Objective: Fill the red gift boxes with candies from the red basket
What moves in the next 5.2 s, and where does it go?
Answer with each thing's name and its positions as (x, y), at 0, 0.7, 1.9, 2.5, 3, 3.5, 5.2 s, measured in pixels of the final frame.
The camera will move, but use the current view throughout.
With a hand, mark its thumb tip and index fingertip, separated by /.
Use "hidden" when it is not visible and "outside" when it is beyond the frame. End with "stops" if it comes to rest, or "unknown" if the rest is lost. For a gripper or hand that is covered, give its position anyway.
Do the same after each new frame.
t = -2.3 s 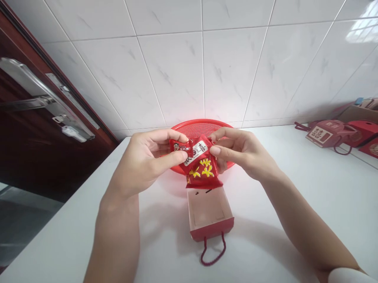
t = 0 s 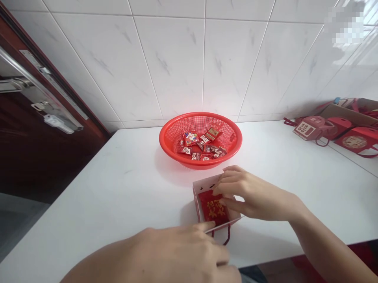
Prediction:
small red gift box with cord handle: (215, 204) (216, 211) (216, 211) (219, 213) (213, 201) stops
small red wrapped candy: hidden (206, 172) (211, 186) (225, 191) hidden hidden hidden
left hand: outside (210, 178)/(216, 174) (201, 188)/(209, 186) (195, 196)/(213, 197) (197, 188)/(213, 186) (193, 185)/(212, 183) (198, 186)/(212, 184)
right hand: (223, 197)/(220, 207) (223, 192)/(221, 193) (216, 189)/(215, 196) (232, 194)/(234, 200) (219, 194)/(228, 209) unknown

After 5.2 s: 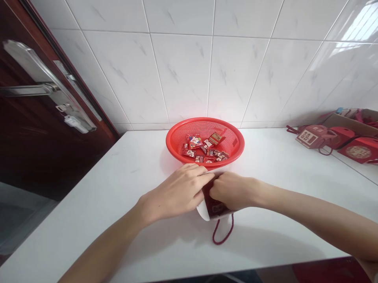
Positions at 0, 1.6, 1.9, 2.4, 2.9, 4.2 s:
small red gift box with cord handle: (216, 198) (213, 188) (214, 189) (216, 188) (216, 191) (222, 204)
left hand: (201, 186)/(214, 185) (198, 184)/(212, 175) (197, 181)/(209, 179) (204, 182)/(206, 184) (208, 185)/(214, 178) (211, 191)/(212, 176)

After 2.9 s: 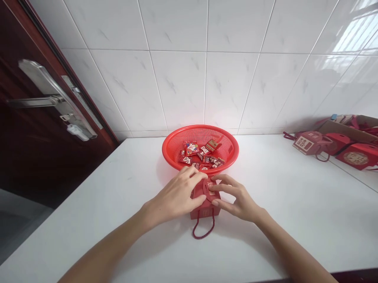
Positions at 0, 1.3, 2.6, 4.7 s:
small red gift box with cord handle: (206, 199) (212, 217) (253, 209) (310, 152)
right hand: (213, 202)/(208, 191) (221, 197)/(229, 201) (236, 201)/(232, 189) outside

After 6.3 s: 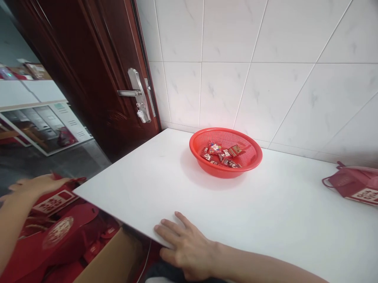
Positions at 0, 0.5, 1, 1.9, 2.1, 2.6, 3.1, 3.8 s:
right hand: (176, 269)/(164, 255) (176, 269)/(164, 254) (175, 269)/(165, 255) (221, 179)/(222, 178) (229, 180)/(227, 186) (243, 179)/(241, 187) (235, 178)/(231, 182) (231, 177)/(221, 178)

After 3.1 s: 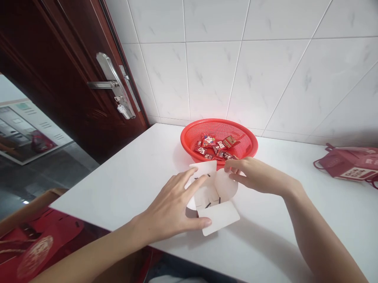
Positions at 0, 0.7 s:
right hand: (232, 173)/(228, 177) (228, 171)/(218, 174)

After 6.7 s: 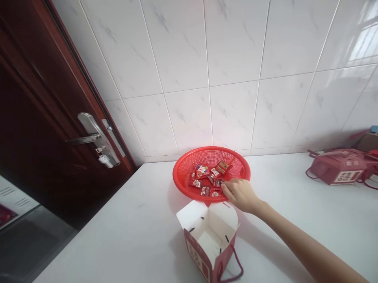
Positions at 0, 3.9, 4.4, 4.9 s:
small red and white patterned candy: (218, 183) (207, 174) (201, 171) (201, 181)
right hand: (223, 184)/(231, 198) (208, 177)/(211, 178) (201, 171)/(207, 174) (210, 176)/(212, 178)

